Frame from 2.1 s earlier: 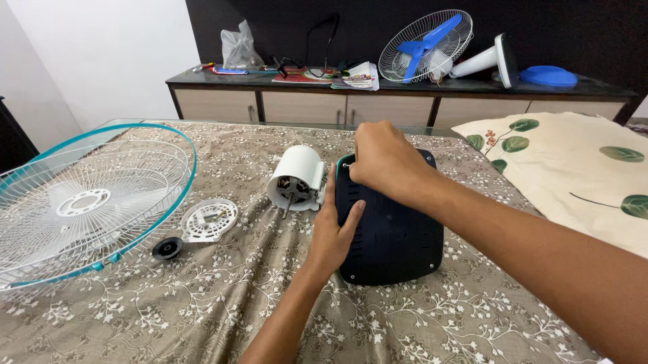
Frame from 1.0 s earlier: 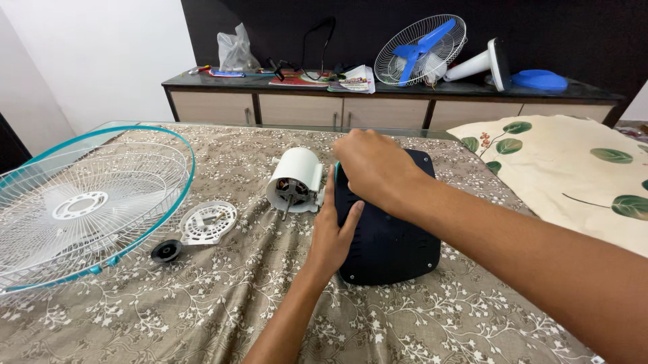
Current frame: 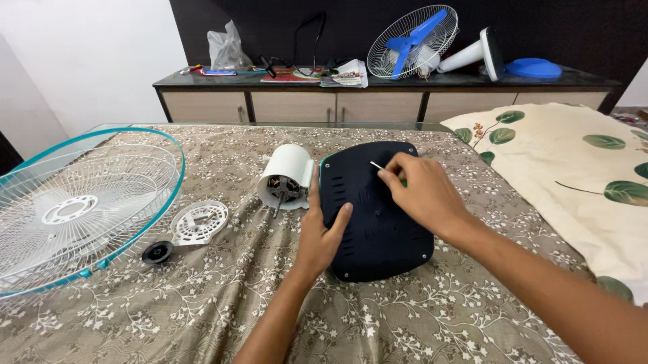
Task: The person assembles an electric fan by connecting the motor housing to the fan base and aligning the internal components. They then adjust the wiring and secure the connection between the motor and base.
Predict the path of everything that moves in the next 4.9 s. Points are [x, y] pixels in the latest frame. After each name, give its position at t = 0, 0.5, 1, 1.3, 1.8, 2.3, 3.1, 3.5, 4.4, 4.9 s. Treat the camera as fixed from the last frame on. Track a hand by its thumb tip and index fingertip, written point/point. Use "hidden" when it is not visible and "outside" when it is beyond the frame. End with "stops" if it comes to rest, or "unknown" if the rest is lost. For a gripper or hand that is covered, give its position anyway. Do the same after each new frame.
teal fan base with black bottom: [377, 212] [384, 208] [382, 208] [384, 210] [381, 209] [383, 210] [380, 210] [381, 211] [424, 202] [426, 191]
green-handled screwdriver: [393, 173] [446, 214] [437, 222] [434, 225] [436, 230] [435, 232] [489, 220] [496, 227] [513, 242] [513, 242]
left hand: [348, 206]/[312, 165] [356, 213]/[347, 203] [377, 228]/[351, 200] [375, 225]/[351, 200] [368, 244]/[350, 220] [363, 231]/[342, 204] [340, 218]/[330, 205] [351, 220]/[341, 208] [422, 261]/[397, 212] [361, 240]/[360, 215]
right hand: [379, 171]/[387, 176] [413, 215]/[439, 201] [408, 229]/[420, 224] [405, 231]/[424, 227] [404, 240]/[425, 216] [402, 244]/[423, 220] [485, 225]/[491, 226] [473, 219]/[485, 213] [446, 222]/[476, 186] [412, 251]/[440, 187]

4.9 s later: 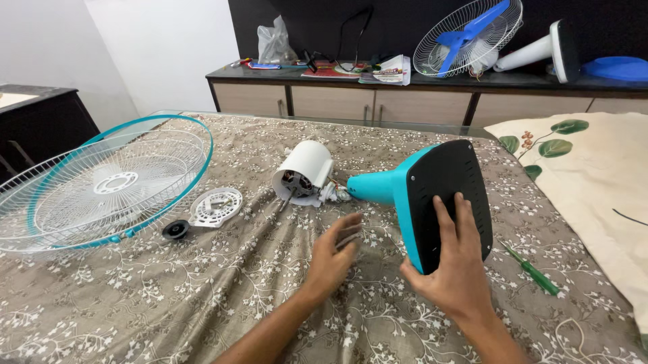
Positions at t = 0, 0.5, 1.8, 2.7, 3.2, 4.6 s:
teal fan base with black bottom: [425, 200] [438, 179] [434, 179] [427, 185] stops
white fan motor housing: [304, 172] [306, 165] [297, 177] [299, 198] [290, 186] [277, 174]
left hand: [356, 243]/[360, 217] [296, 201]/[290, 187] [283, 168]/[280, 160] [291, 130]/[291, 148] [281, 120]/[285, 132] [322, 191]/[302, 164]
right hand: [404, 262]/[440, 197] [439, 236]/[458, 191] [444, 225]/[475, 194] [442, 230]/[471, 199] [439, 228]/[467, 196] [440, 230]/[469, 202]

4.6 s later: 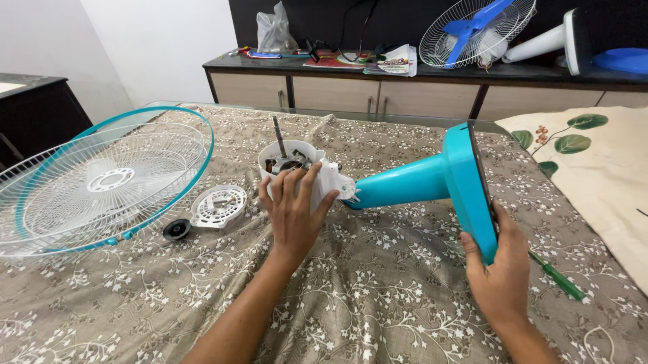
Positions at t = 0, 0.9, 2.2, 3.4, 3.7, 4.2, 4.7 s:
teal fan base with black bottom: [450, 184] [444, 185] [428, 187] stops
white fan motor housing: [290, 176] [292, 176] [291, 179] [300, 184] stops
left hand: [337, 194]/[316, 165] [341, 198]/[319, 170] [305, 202]/[260, 163] [312, 209]/[264, 168] [313, 204]/[263, 166] [314, 207]/[261, 168] [342, 212]/[332, 221]
right hand: [464, 235]/[497, 205] [460, 238]/[491, 206] [330, 182]/[331, 185] [342, 192]/[348, 191] [336, 198]/[345, 192] [339, 202]/[352, 192] [343, 203]/[352, 191]

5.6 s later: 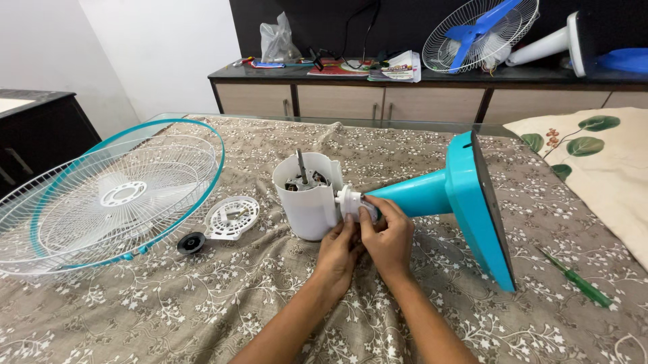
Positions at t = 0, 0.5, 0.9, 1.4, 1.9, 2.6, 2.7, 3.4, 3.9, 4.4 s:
teal fan base with black bottom: [459, 199] [459, 199] [452, 199] [462, 188] [482, 218] [488, 205] [491, 205] [490, 214] [501, 219] [497, 219]
right hand: [361, 208]/[365, 195] [461, 207]/[455, 191] [477, 281]/[519, 216] [503, 252]/[542, 226] [522, 254]/[538, 219] [514, 245]/[567, 215] [506, 247]/[569, 217] [497, 244]/[527, 239] [512, 247]/[597, 223] [377, 241]/[394, 207]

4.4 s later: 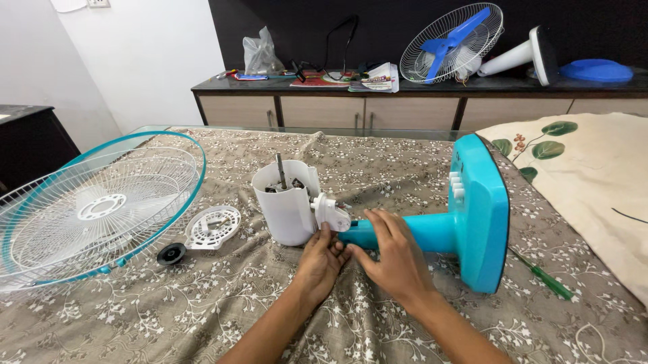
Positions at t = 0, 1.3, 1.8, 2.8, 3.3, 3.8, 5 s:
left hand: [323, 224]/[334, 226] [332, 230]/[338, 231] [325, 220]/[315, 237] [316, 210]/[295, 192] [312, 213]/[289, 194] [315, 216]/[291, 198] [314, 214]/[284, 189]
right hand: [352, 245]/[368, 212] [337, 217]/[346, 205] [336, 220]/[346, 205] [336, 228]/[327, 217] [336, 226]/[335, 224] [342, 234]/[339, 217] [357, 245]/[359, 215]

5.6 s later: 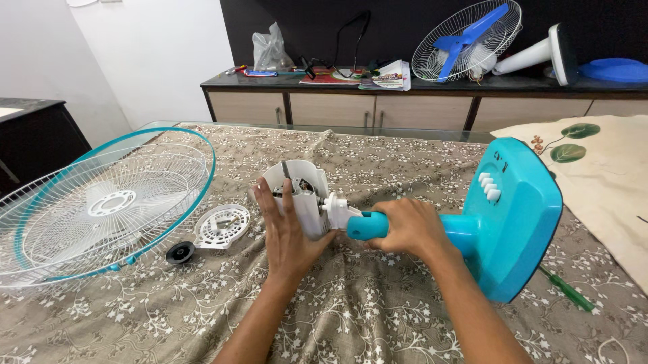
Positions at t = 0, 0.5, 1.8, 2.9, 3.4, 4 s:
left hand: [340, 234]/[284, 181] [336, 227]/[287, 187] [339, 230]/[339, 253] [339, 226]/[350, 227] stops
right hand: [367, 249]/[375, 221] [364, 245]/[373, 217] [364, 248]/[359, 209] [369, 251]/[367, 212] [369, 246]/[368, 208] [363, 240]/[363, 203]

